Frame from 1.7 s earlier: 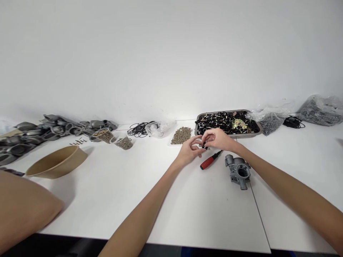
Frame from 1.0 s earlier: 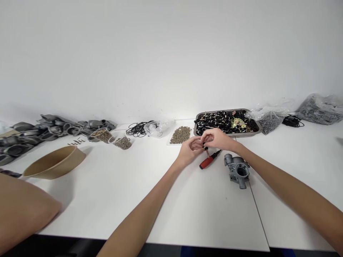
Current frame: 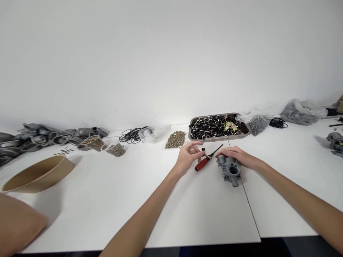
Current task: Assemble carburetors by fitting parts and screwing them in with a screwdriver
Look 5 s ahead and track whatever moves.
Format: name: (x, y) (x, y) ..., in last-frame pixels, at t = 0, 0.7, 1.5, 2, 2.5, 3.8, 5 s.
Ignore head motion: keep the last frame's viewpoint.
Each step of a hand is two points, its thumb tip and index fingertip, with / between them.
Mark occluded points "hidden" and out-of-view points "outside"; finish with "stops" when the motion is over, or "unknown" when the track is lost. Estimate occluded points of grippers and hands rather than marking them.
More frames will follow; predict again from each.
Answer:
brass throttle shaft with black end: (204, 152) (212, 162) (213, 165) (214, 166) (219, 166) (218, 167) (216, 167)
left hand: (207, 151)/(203, 144) (213, 159)/(210, 152) (210, 158)/(209, 157) (210, 161)/(210, 161) (217, 164)/(220, 160) (212, 169)/(215, 161) (217, 166)/(217, 161)

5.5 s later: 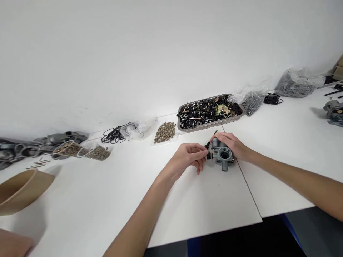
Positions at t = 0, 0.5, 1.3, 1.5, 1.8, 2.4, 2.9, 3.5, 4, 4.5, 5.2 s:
red-handled screwdriver: (208, 144) (208, 144) (208, 144) (208, 144) (208, 144) (208, 144) (208, 144) (181, 137) (139, 137) stops
left hand: (212, 151)/(208, 154) (210, 157)/(207, 151) (213, 155)/(208, 155) (215, 154)/(209, 156) (215, 156)/(209, 155) (210, 160)/(213, 160) (205, 156)/(209, 156) (176, 134)/(177, 133) (131, 125)/(133, 133) (132, 126)/(133, 133) (127, 130)/(127, 134)
right hand: (216, 134)/(212, 143) (216, 135)/(212, 143) (216, 135)/(211, 143) (216, 134)/(212, 143) (216, 135)/(212, 143) (216, 135)/(211, 144) (216, 135)/(212, 144) (215, 135)/(213, 144) (214, 137)/(213, 144) (214, 136)/(210, 141) (221, 107)/(219, 108)

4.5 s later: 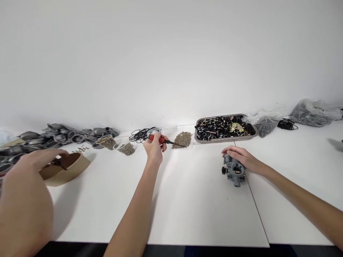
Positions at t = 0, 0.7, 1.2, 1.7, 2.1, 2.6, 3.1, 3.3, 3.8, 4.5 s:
red-handled screwdriver: (164, 141) (164, 142) (165, 141) (165, 142) (166, 142) (178, 140) (196, 145) (198, 146) (201, 143) (212, 120)
brass throttle disc: hidden (234, 127) (238, 155) (237, 165) (237, 168) stops
left hand: (162, 132)/(161, 138) (157, 134)/(156, 137) (158, 135)/(158, 137) (158, 135)/(159, 137) (160, 135)/(160, 138) (171, 131)/(172, 135) (188, 134)/(191, 140) (190, 134)/(193, 140) (197, 130)/(197, 139) (218, 108)/(216, 118)
right hand: (227, 150)/(223, 154) (235, 126)/(232, 125) (239, 153)/(234, 154) (234, 167)/(229, 164) (235, 169)/(227, 164) (230, 149)/(229, 151) (226, 158)/(223, 154) (226, 157)/(225, 156) (227, 157)/(229, 157) (234, 157)/(235, 156)

